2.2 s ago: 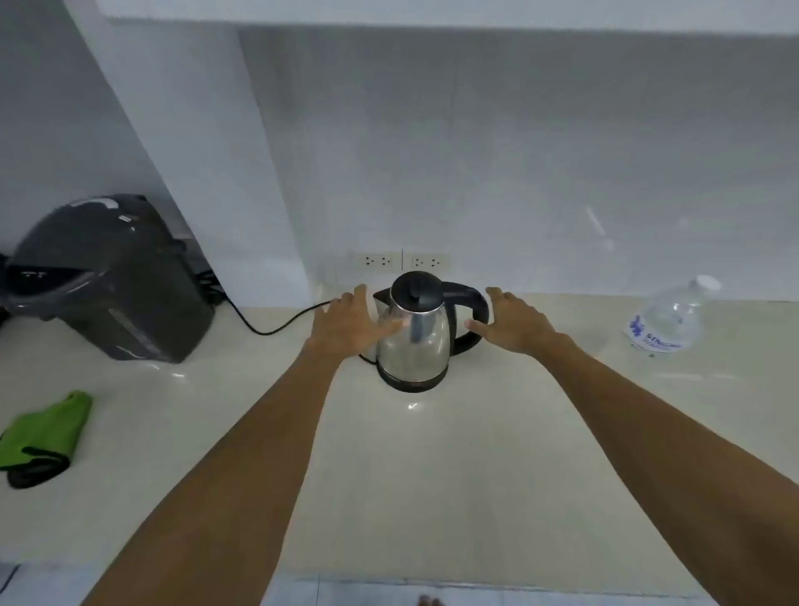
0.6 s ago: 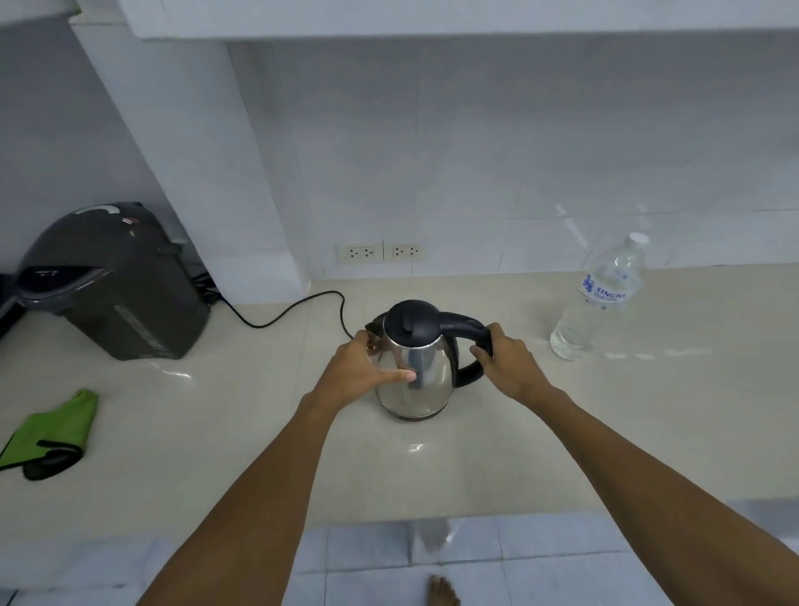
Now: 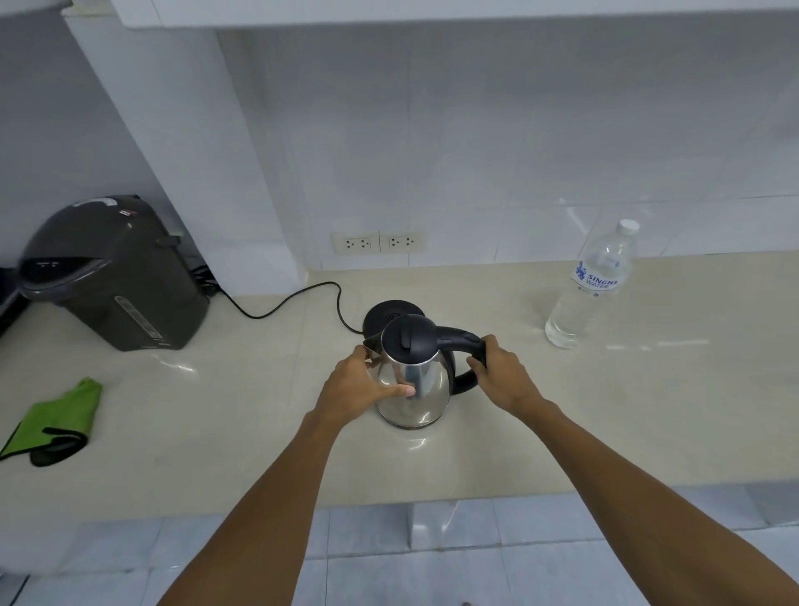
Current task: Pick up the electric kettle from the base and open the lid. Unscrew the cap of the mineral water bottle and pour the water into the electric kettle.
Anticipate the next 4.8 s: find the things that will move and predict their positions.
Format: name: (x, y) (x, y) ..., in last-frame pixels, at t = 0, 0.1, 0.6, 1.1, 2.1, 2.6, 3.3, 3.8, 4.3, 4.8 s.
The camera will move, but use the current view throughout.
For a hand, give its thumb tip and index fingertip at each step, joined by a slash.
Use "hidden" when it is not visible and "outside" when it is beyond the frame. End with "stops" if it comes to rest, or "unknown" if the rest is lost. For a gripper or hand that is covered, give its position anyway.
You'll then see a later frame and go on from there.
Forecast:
left hand: (415, 390)/(379, 353) (417, 388)/(378, 353) (414, 382)/(363, 323) (398, 375)/(369, 328) (396, 372)/(375, 331) (396, 373)/(372, 332) (394, 375)/(371, 336) (419, 426)/(393, 426) (597, 349)/(564, 342) (632, 288)/(577, 267)
right hand: (474, 358)/(481, 355) (472, 355)/(479, 353) (475, 351)/(481, 342) (393, 322)/(419, 308) (418, 307)/(426, 312) (456, 299)/(445, 300) (489, 324)/(484, 328) (539, 336)/(535, 341) (641, 287)/(638, 294) (639, 215)/(638, 222)

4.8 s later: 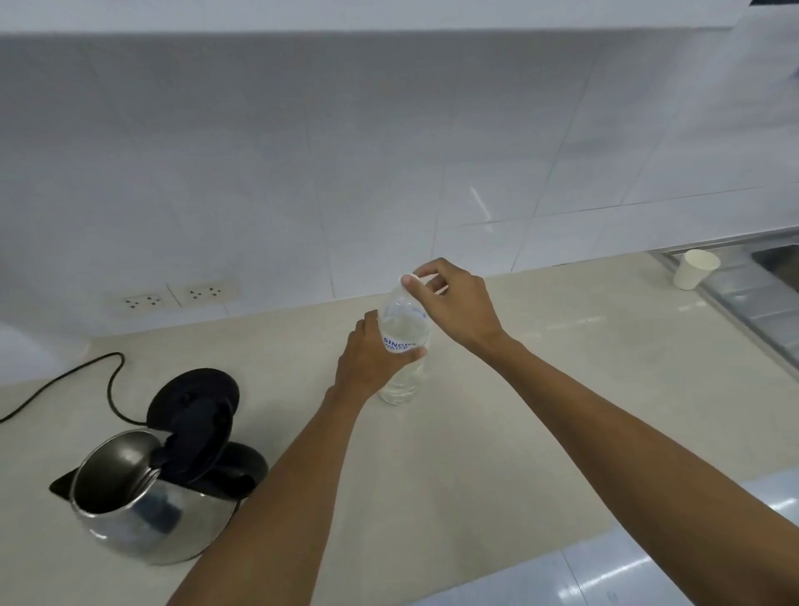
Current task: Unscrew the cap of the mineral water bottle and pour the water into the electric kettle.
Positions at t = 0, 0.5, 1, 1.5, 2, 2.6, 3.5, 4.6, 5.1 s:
clear plastic water bottle: (403, 342) (401, 354) (347, 479) (147, 605) outside outside outside outside outside
white bottle cap: (412, 280) (410, 302) (343, 410) (93, 500) (42, 463) (138, 455) (139, 467) (149, 476) (145, 474)
left hand: (431, 350)/(385, 320) (432, 361)/(400, 323) (381, 496)/(349, 429) outside/(139, 513) outside/(11, 534) outside/(1, 564) outside outside outside
right hand: (405, 275)/(417, 277) (392, 299)/(415, 291) (321, 437)/(327, 416) (13, 528)/(114, 519) (13, 501)/outside (123, 482)/(99, 469) (128, 494)/(100, 483) (137, 503)/(112, 490) (132, 501)/(108, 488)

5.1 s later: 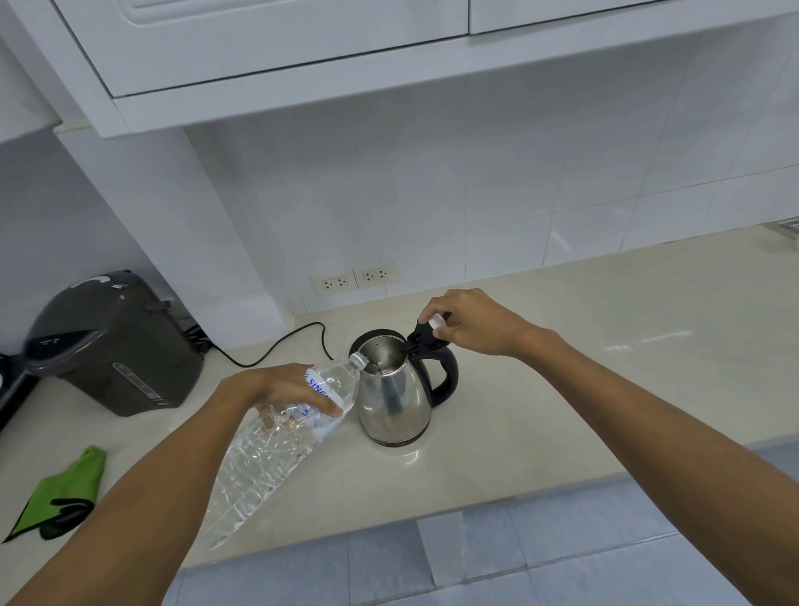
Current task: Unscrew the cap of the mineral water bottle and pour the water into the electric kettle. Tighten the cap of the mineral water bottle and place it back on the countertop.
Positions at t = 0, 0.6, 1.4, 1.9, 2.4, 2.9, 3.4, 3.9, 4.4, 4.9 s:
clear plastic water bottle: (282, 444) (281, 443) (304, 441) (337, 425) (360, 429) (374, 445) (470, 436) (549, 295) (538, 292) (540, 286)
white bottle cap: (437, 322) (437, 323) (381, 324) (376, 319) (400, 324) (416, 345) (506, 278) (568, 231) (553, 233) (553, 233)
left hand: (341, 412)/(324, 400) (339, 414)/(324, 405) (358, 401)/(341, 379) (381, 394)/(355, 365) (409, 401)/(387, 359) (424, 418)/(409, 353) (526, 406)/(488, 362) (590, 279)/(547, 258) (575, 277)/(530, 258) (556, 288)/(529, 267)
right hand: (439, 330)/(422, 326) (439, 332)/(423, 325) (383, 331)/(380, 319) (388, 320)/(370, 314) (409, 328)/(396, 318) (400, 338)/(425, 336) (483, 323)/(520, 332) (551, 233)/(570, 229) (538, 237)/(554, 232) (552, 257)/(567, 238)

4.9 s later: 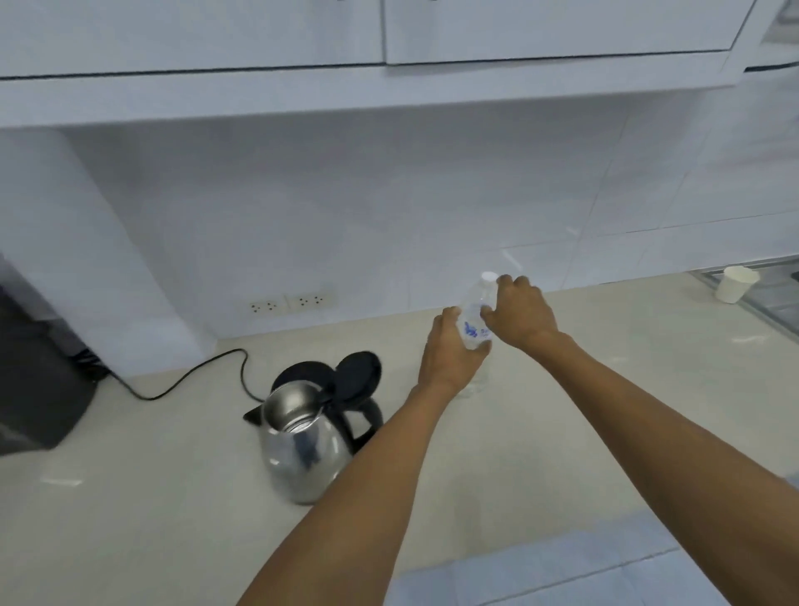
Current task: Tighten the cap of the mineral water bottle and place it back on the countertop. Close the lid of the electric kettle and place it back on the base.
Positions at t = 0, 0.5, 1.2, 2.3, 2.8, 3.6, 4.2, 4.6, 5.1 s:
stainless steel electric kettle: (308, 441) (308, 441) (303, 443) (305, 446) (306, 445) (307, 442) (311, 440) (308, 429) (298, 359)
left hand: (487, 341)/(461, 315) (327, 418)/(291, 369) (280, 449)/(254, 393) (264, 451)/(261, 408) (264, 450)/(260, 408) (266, 452)/(265, 419) (289, 472)/(266, 420) (287, 461)/(265, 411) (278, 380)/(256, 337)
right hand: (485, 307)/(502, 286) (366, 379)/(390, 347) (306, 406)/(313, 338) (267, 429)/(265, 384) (266, 430)/(265, 383) (291, 439)/(303, 378) (361, 416)/(367, 406) (360, 405)/(365, 396) (346, 332)/(353, 325)

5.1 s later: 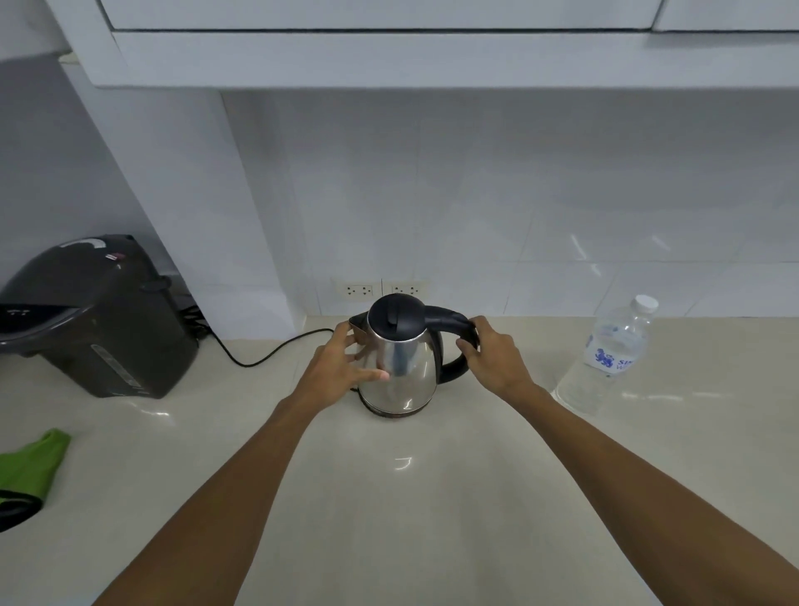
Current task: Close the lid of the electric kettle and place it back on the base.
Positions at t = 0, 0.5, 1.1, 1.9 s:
left hand: (387, 380)/(366, 328) (382, 363)/(364, 321) (384, 372)/(364, 331) (385, 374)/(363, 333)
right hand: (463, 340)/(470, 332) (446, 325)/(452, 320) (450, 338)/(456, 330) (457, 346)/(448, 313)

